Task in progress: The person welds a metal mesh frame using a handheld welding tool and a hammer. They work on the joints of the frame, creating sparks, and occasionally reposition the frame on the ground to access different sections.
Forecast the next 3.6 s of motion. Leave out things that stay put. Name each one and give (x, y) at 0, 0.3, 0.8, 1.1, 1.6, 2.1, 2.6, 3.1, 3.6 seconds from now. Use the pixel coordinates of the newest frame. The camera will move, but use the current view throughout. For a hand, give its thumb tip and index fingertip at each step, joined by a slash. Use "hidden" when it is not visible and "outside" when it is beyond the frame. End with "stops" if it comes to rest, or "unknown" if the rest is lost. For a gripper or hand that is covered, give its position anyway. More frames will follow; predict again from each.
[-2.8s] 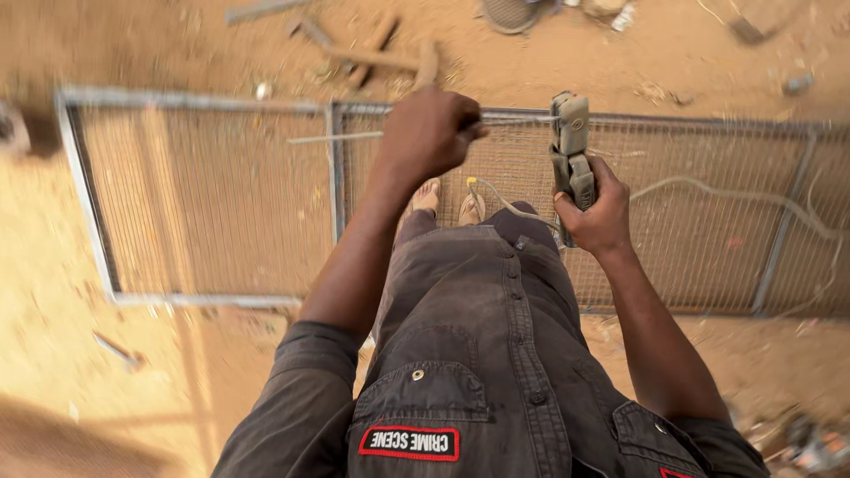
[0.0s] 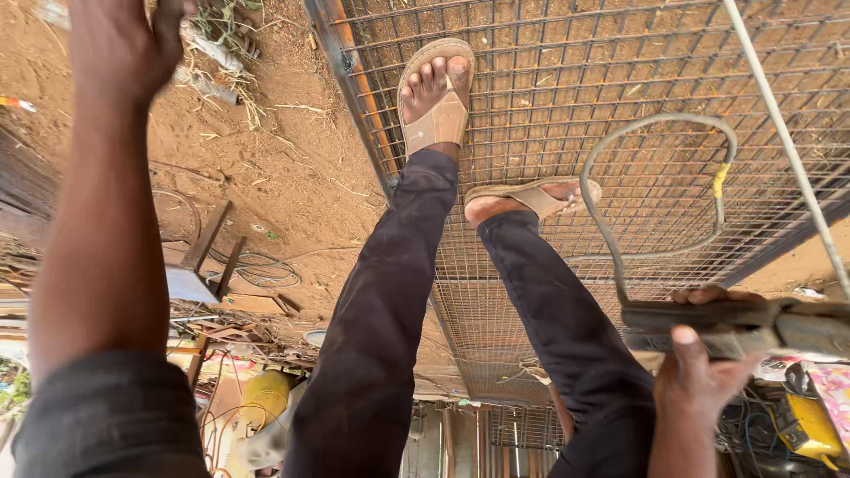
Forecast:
welding electrode holder with rod: (744, 328) (718, 302) (717, 290) (674, 261) (685, 254) (664, 230) (633, 184) (629, 176) (558, 139)
wooden-handled hammer: hidden (255, 135) (507, 112) (482, 51) (506, 0) outside outside outside hidden
left hand: (166, 3)/outside (329, 213)/(274, 187) (474, 177)/(469, 146) (476, 108)/(453, 54) (517, 49)/(489, 11) outside outside outside outside
right hand: (676, 326)/(737, 298) (636, 305)/(696, 282) (645, 293)/(713, 275) (610, 262)/(674, 243) (611, 259)/(690, 238) (585, 233)/(655, 214) (566, 195)/(649, 167) (547, 185)/(664, 160) (483, 150)/(585, 120)

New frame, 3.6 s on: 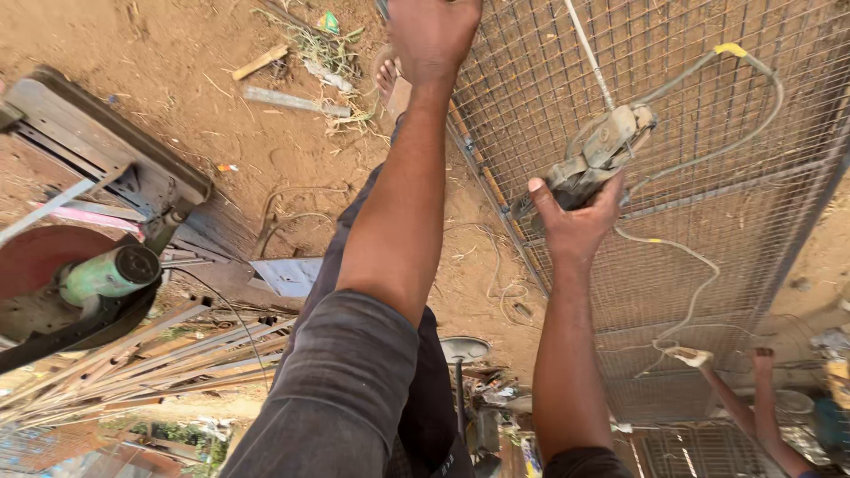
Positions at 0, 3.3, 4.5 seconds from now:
welding electrode holder with rod: (587, 162) (498, 46) (504, 53)
right hand: (535, 177)/(605, 147) (463, 38)/(526, 10) (482, 41)/(530, 22)

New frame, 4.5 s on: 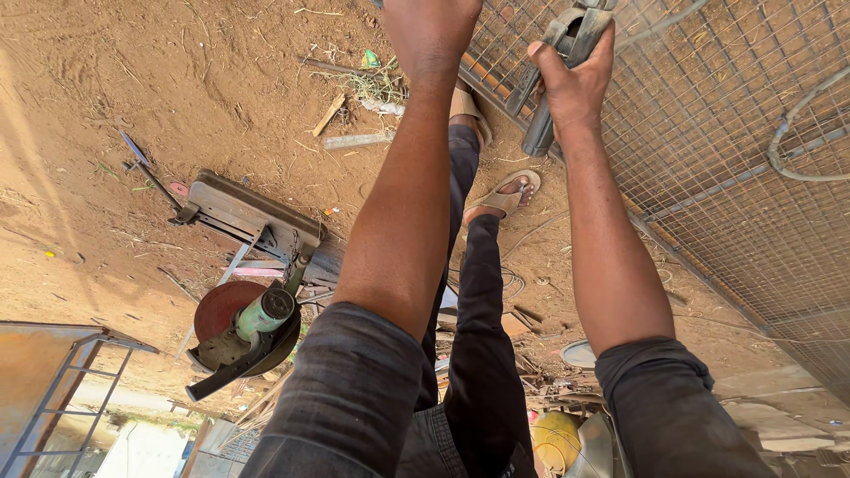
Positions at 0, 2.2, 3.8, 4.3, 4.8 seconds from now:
welding electrode holder with rod: (564, 53) (546, 58) (559, 63) (553, 71) (550, 74)
right hand: (538, 52)/(585, 11) (509, 79)/(556, 45) (513, 79)/(568, 36) (508, 84)/(580, 41) (505, 87)/(571, 42)

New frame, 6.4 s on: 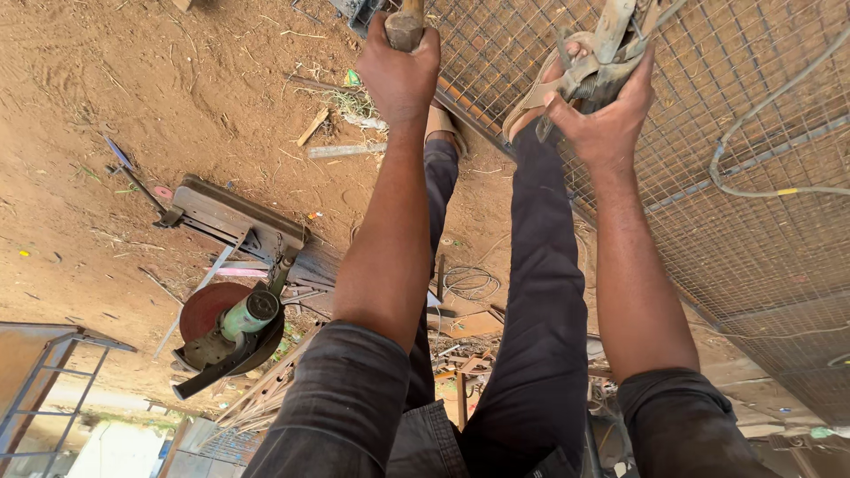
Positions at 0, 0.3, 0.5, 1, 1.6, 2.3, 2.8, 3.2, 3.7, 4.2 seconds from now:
welding electrode holder with rod: (604, 64) (578, 82) (570, 77) (555, 75) (544, 69) (541, 71) (536, 80) (536, 76) (534, 77) (525, 79)
wooden-handled hammer: (408, 19) (414, 26) (421, 22) (416, 21) (422, 26) (434, 28) (426, 19) (430, 18) (433, 21) (431, 26)
left hand: (422, 32)/(391, 19) (437, 27)/(399, 14) (436, 37)/(402, 17) (438, 21)/(405, 15) (448, 10)/(408, 18) (456, 17)/(417, 19) (450, 13)/(409, 12) (453, 12)/(413, 11) (457, 12)/(418, 13) (454, 16)/(415, 18)
right hand: (550, 91)/(609, 40) (538, 118)/(578, 65) (538, 112)/(579, 60) (525, 110)/(570, 59) (515, 107)/(561, 53) (514, 107)/(556, 57) (509, 113)/(553, 63) (509, 111)/(550, 66) (508, 109)/(548, 57) (500, 108)/(540, 65)

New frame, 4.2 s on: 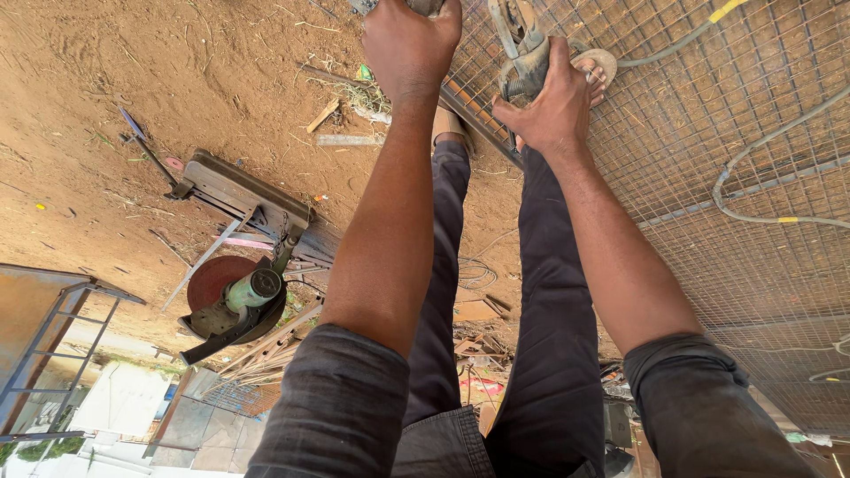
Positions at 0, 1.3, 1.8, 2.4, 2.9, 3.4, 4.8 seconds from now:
welding electrode holder with rod: (525, 64) (565, 57) (550, 70) (540, 66) (539, 60) (559, 63) (586, 46)
wooden-handled hammer: (425, 5) (417, 7) outside outside outside outside outside
left hand: outside (439, 8)/outside outside outside outside outside outside
right hand: (497, 94)/(541, 48) (521, 85)/(576, 45) (516, 102)/(565, 54) (508, 97)/(552, 54) (508, 94)/(552, 49) (522, 90)/(576, 36) (533, 71)/(590, 26)

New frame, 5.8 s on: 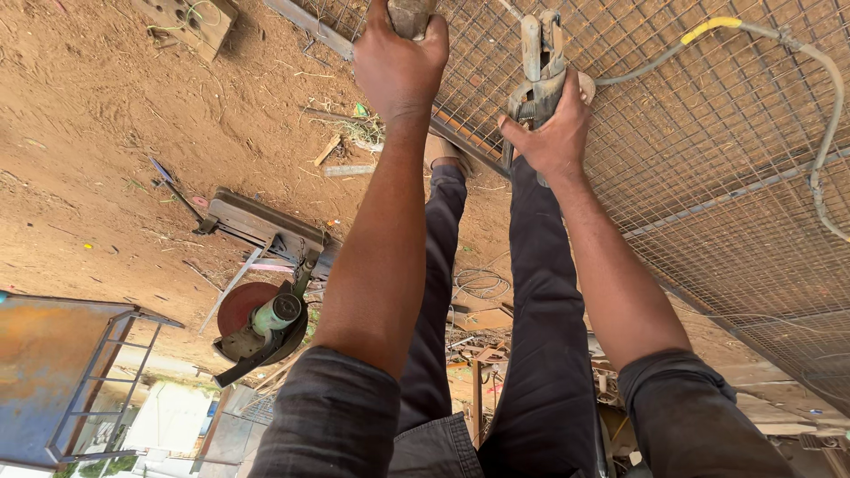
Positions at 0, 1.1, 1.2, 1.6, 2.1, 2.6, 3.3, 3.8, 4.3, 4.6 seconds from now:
welding electrode holder with rod: (539, 86) (570, 92) (568, 92) (567, 91) (578, 88) (582, 84) (589, 172) (582, 112) (587, 76) (594, 78)
wooden-handled hammer: (410, 12) (404, 20) (405, 22) (406, 27) (410, 29) (405, 31) (405, 34) (406, 7) outside outside
left hand: (432, 19)/(392, 5) (430, 17)/(392, 10) (429, 18)/(394, 13) (430, 22)/(394, 17) (434, 16)/(398, 23) (429, 19)/(392, 22) (428, 33)/(390, 20) (414, 38)/(387, 28) outside outside
right hand: (505, 115)/(545, 74) (552, 84)/(572, 61) (551, 84)/(570, 61) (551, 82)/(569, 60) (570, 65)/(582, 52) (580, 54)/(587, 43) (536, 184)/(605, 159) (518, 130)/(601, 87) (519, 105)/(620, 55) (528, 96)/(629, 52)

